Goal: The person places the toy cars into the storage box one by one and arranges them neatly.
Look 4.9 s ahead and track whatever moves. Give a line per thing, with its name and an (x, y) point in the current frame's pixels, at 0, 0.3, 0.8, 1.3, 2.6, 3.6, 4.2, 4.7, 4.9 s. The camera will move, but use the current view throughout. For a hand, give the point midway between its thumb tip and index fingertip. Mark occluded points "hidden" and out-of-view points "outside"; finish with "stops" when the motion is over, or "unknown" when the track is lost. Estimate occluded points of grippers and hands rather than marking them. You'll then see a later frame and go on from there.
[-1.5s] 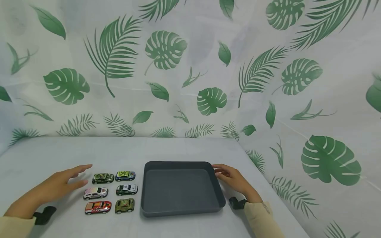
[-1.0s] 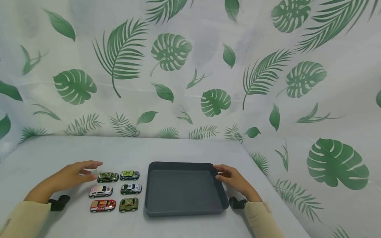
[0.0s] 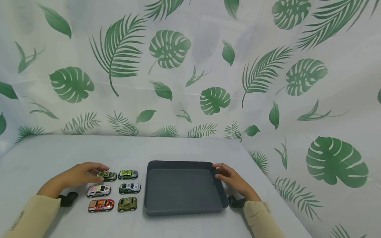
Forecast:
green camouflage toy car: (107, 177) (107, 176) (107, 176) (106, 174) (113, 169) (120, 163) (132, 159) (142, 158) (146, 159)
left hand: (114, 175) (114, 175) (114, 176) (113, 174) (121, 170) (128, 165) (139, 160) (149, 159) (153, 159)

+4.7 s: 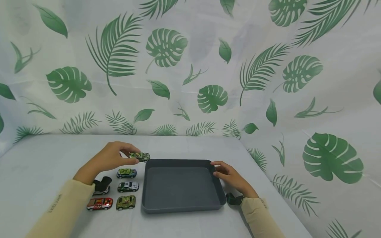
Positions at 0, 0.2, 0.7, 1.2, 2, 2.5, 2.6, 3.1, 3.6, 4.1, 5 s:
green camouflage toy car: (140, 157) (143, 157) (152, 158) (160, 157) (171, 158) (177, 158) (179, 159) (186, 160) (191, 163) (196, 165) (199, 168)
left hand: (146, 157) (151, 158) (159, 159) (166, 159) (178, 159) (184, 159) (185, 159) (193, 160) (198, 163) (202, 165) (206, 168)

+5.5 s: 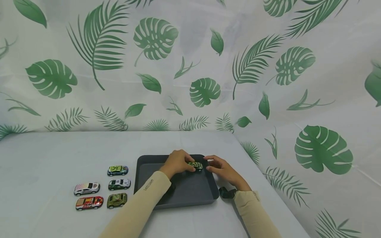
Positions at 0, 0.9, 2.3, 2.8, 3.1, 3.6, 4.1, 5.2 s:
left hand: (202, 165) (201, 168) (194, 161) (190, 161) (187, 162) (181, 162) (173, 162) (148, 165)

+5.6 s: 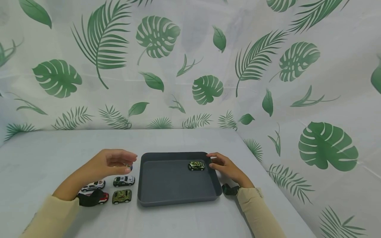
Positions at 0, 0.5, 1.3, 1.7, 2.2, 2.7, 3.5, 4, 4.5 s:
left hand: (140, 163) (126, 166) (110, 166) (105, 167) (102, 170) (100, 178) (101, 183) (101, 183) (102, 178)

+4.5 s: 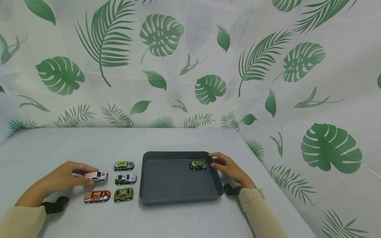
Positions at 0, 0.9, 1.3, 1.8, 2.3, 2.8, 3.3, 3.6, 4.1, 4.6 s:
white and pink toy car: (96, 177) (101, 171) (109, 169) (121, 167) (131, 166) (141, 164) (150, 163) (154, 162) (162, 161) (171, 163)
left hand: (104, 176) (111, 170) (118, 168) (130, 166) (140, 166) (149, 165) (158, 163) (162, 163) (170, 162) (178, 162)

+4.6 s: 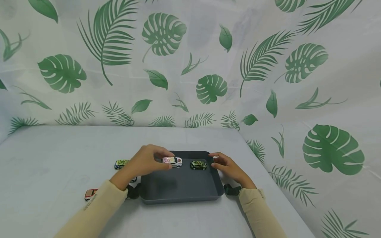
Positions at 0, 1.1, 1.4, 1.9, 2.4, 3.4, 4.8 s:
white and pink toy car: (172, 162) (184, 163) (187, 164) (192, 165) (195, 167) (200, 170) (201, 175)
left hand: (179, 162) (192, 163) (194, 164) (200, 165) (201, 166) (207, 170) (208, 174)

